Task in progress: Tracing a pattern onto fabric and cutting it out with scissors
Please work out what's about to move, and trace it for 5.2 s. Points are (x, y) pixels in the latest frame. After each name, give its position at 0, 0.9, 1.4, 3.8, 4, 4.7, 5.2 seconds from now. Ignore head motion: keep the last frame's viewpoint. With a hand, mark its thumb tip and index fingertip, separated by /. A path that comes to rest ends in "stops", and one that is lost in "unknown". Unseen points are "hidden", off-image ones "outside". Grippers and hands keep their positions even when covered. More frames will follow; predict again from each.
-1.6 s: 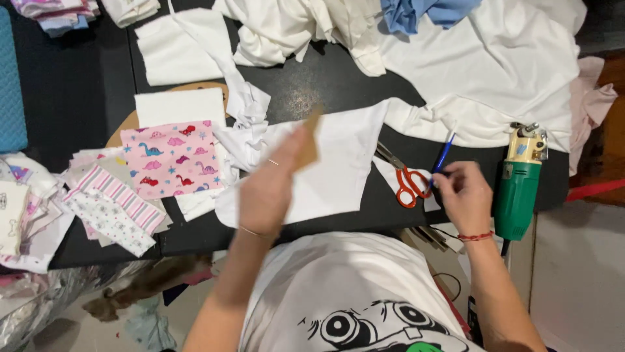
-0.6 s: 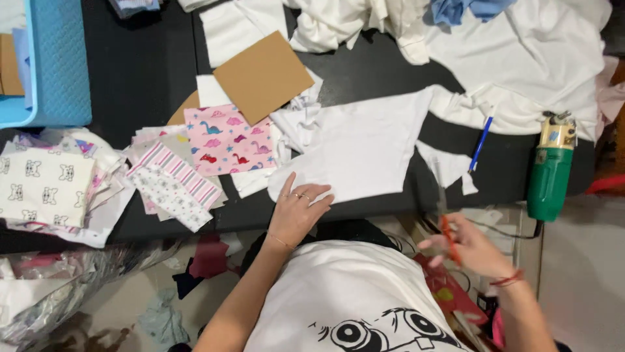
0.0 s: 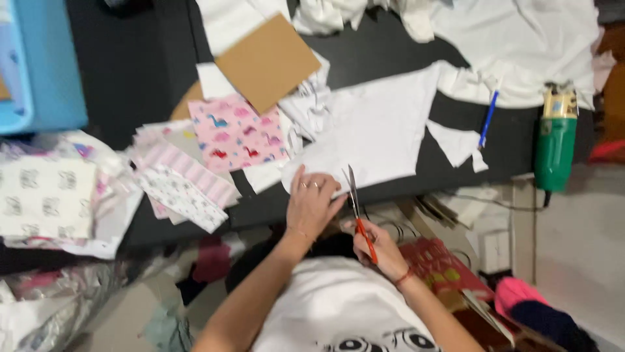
orange-handled scissors: (357, 215) (355, 211) (353, 205) (350, 177) (356, 193) (348, 177) (347, 169)
left hand: (344, 193)/(336, 185) (338, 187)/(338, 183) (335, 184)/(335, 179) (329, 161)/(336, 154) (336, 161)/(332, 158) (330, 165)/(333, 158) (330, 161)/(333, 157)
right hand: (350, 234)/(346, 231) (347, 228)/(346, 224) (343, 225)/(344, 219) (344, 184)/(333, 187) (351, 203)/(338, 206) (339, 191)/(338, 194) (340, 171)/(333, 187)

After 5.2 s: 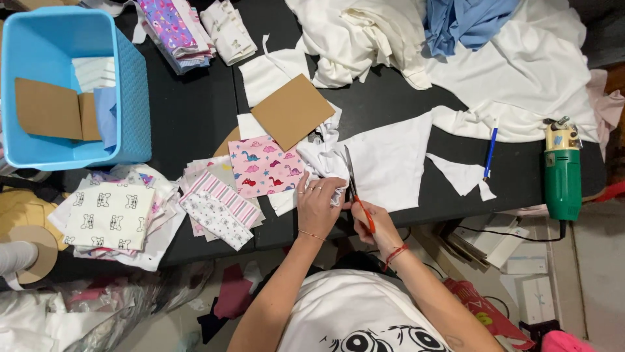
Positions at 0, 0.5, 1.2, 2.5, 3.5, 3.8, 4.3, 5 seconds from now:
orange-handled scissors: (356, 197) (356, 203) (426, 240) (423, 228) (422, 219) (421, 221) (421, 209) (416, 199)
left hand: (341, 190)/(343, 186) (325, 174)/(326, 166) (404, 214)/(401, 208) (410, 202)/(409, 205) (410, 201)/(411, 198) (406, 199)/(407, 196) (408, 198)/(408, 195) (404, 195)/(404, 193)
right hand: (350, 197)/(345, 213) (354, 210)/(344, 218) (423, 258)/(417, 252) (416, 242)/(412, 239) (416, 234)/(413, 231) (411, 237)/(410, 233) (415, 220)/(409, 225) (415, 204)/(405, 214)

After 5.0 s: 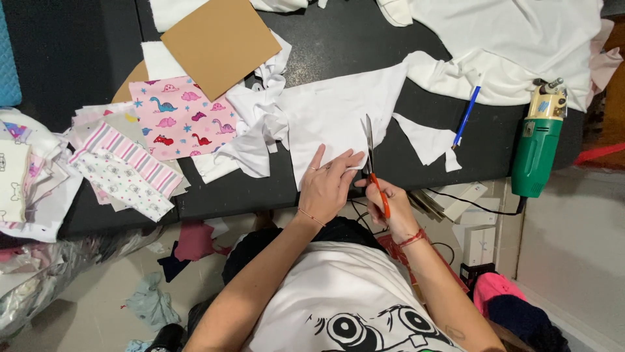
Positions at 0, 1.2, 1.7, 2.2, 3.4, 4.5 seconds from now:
orange-handled scissors: (372, 171) (372, 164) (371, 152) (377, 154) (378, 142) (400, 123)
left hand: (356, 169)/(356, 166) (340, 166)/(340, 161) (343, 167)/(345, 163) (341, 169)/(348, 163) (345, 170)/(354, 164) (361, 185)/(362, 178)
right hand: (368, 179)/(358, 186) (360, 175)/(358, 180) (367, 156)/(357, 170) (373, 163)/(365, 171) (380, 145)/(362, 165) (416, 144)/(402, 131)

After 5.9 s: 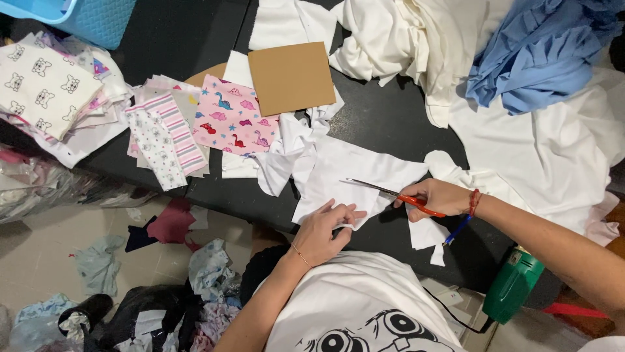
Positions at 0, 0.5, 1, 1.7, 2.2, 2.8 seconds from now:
orange-handled scissors: (396, 196) (400, 199) (384, 195) (378, 195) (376, 195) (365, 191)
white fabric piece with ragged edges: (347, 172) (347, 172) (342, 171) (340, 172) (338, 172) (330, 172)
left hand: (353, 230)/(351, 226) (346, 223)/(346, 219) (343, 223)/(345, 223) (334, 224)/(336, 226) (331, 224)/(335, 223) (332, 222)/(334, 218)
right hand: (403, 221)/(395, 206) (403, 229)/(400, 210) (386, 223)/(385, 206) (378, 220)/(377, 204) (379, 221)/(378, 204) (369, 219)/(367, 198)

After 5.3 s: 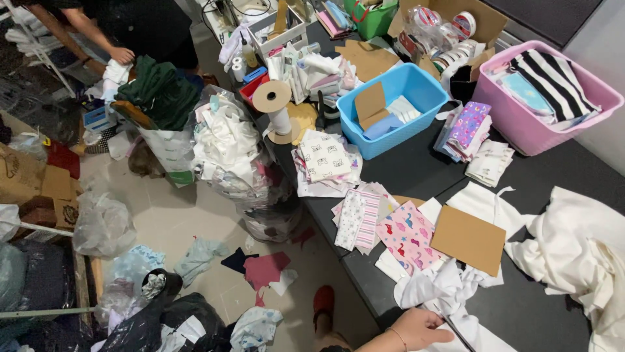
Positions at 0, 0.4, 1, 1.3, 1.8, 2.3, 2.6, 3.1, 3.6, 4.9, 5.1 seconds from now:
white fabric piece with ragged edges: (444, 293) (450, 301) (474, 322) (487, 335) (528, 305) (513, 346) (492, 319) (450, 313) (446, 307) outside outside
white fabric rectangle: hidden (433, 345) outside stops
left hand: (451, 337)/(443, 333) (430, 317)/(423, 315) (442, 324)/(453, 314) (472, 312)/(477, 314) (519, 285)/(525, 289) outside/(536, 331) outside (421, 303)/(414, 287) (426, 290)/(424, 288) outside (467, 348)/outside

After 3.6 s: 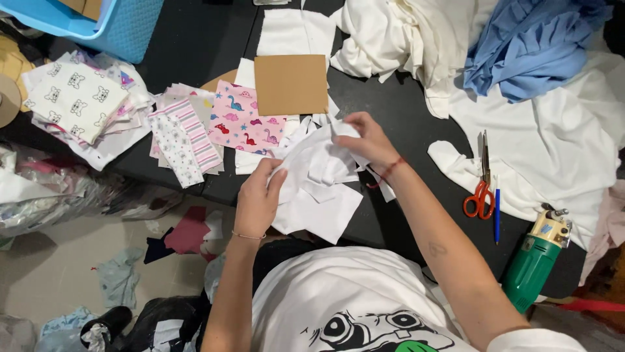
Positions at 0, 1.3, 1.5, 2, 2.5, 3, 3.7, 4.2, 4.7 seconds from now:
white fabric piece with ragged edges: (312, 166) (375, 174) (379, 176) (417, 202) (518, 189) (516, 197) (539, 272) (306, 213) outside
triangular white fabric scrap: (376, 176) (433, 204) (433, 194) hidden hidden hidden hidden hidden hidden
left hand: (282, 170)/(282, 166) (351, 192)/(349, 201) (345, 187)/(357, 185) (333, 177)/(329, 155) (273, 134)/(266, 137) (316, 153)/(307, 136) (356, 145)/(347, 133) (320, 221)/(319, 206) outside
right hand: (340, 143)/(347, 123) (430, 207)/(421, 201) (426, 194)/(413, 185) (439, 185)/(445, 162) (578, 168)/(593, 161) (562, 180)/(581, 168) outside (311, 199)/(321, 148) (153, 212)/(147, 172)

